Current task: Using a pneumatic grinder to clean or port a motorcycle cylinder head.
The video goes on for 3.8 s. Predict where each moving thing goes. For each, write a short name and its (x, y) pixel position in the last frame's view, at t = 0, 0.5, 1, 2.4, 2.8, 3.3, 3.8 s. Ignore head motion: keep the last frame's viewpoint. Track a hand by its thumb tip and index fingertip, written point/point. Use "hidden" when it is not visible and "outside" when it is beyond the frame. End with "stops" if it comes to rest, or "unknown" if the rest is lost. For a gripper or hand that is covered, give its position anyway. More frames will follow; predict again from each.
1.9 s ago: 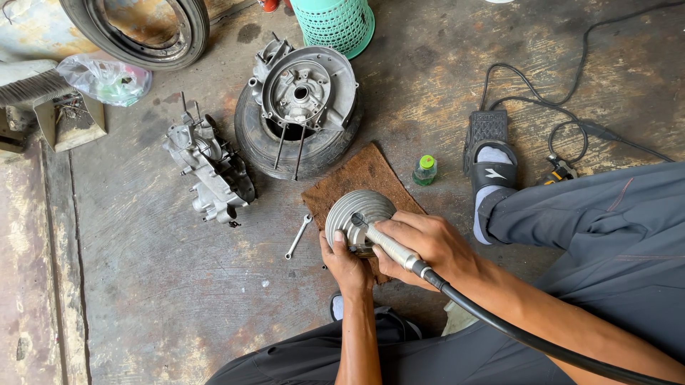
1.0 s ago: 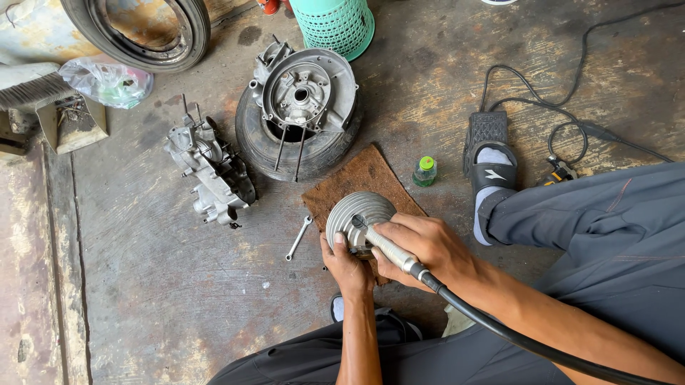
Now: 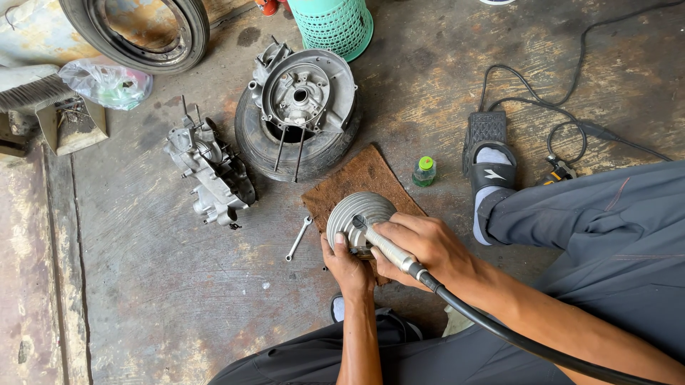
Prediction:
finned metal cylinder head: (361, 221) (357, 222) (350, 222) (368, 223) (372, 236) (311, 235) (313, 234)
silver grinder with black hose: (393, 252) (401, 257) (441, 197) (411, 178) (394, 193) (443, 257) (419, 271)
left hand: (340, 230)/(341, 231) (330, 231)/(331, 232) (325, 235)/(330, 224) (407, 261)/(305, 226) (361, 240)/(356, 236) (286, 250)/(278, 225) (296, 246)/(278, 225)
right hand: (374, 253)/(374, 233) (381, 255)/(376, 238) (418, 206)/(418, 168) (385, 194)/(391, 160) (371, 198)/(369, 172) (421, 260)/(414, 225) (404, 281)/(394, 248)

